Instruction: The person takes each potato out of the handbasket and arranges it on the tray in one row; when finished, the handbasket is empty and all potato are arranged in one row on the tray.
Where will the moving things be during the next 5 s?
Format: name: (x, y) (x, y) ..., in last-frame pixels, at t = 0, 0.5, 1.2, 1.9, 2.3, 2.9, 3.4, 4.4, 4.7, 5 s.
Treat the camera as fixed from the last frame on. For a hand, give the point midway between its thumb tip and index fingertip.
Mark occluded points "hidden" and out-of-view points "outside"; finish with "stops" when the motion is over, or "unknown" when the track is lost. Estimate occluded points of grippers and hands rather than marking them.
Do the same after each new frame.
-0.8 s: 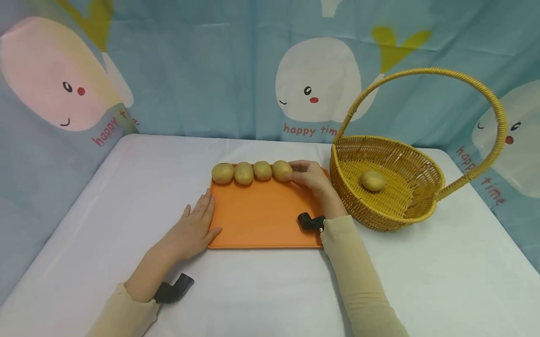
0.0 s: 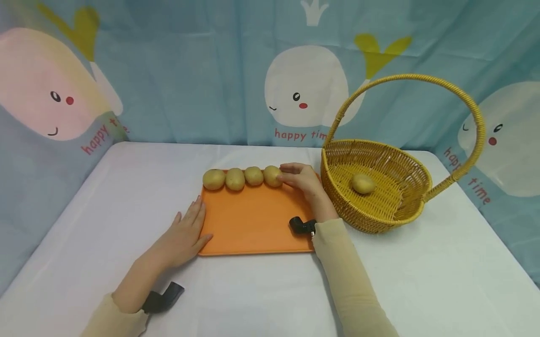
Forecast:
yellow-brown potato: (362, 183) (362, 183) (362, 183) (362, 183) (362, 183) (362, 183) (361, 184) (362, 184) (359, 176) (357, 168)
right hand: (274, 171) (292, 155) (370, 165) (371, 172) (381, 145) (359, 168) (355, 180) (355, 181) (354, 174) (352, 167)

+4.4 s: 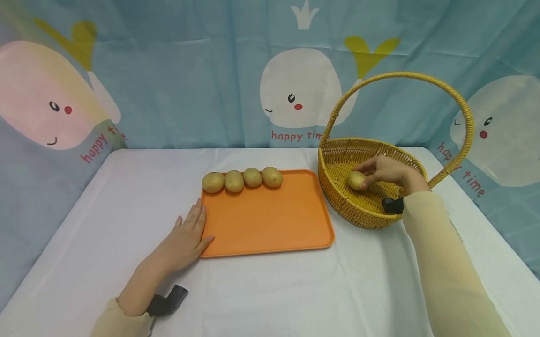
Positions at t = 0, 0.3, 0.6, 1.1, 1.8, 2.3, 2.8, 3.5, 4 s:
yellow-brown potato: (359, 181) (355, 173) (354, 165) (331, 158) (289, 161) (287, 173) (287, 179) (286, 177) hidden
right hand: (352, 179) (350, 171) (349, 164) (325, 157) (284, 160) (282, 170) (283, 176) (285, 176) unknown

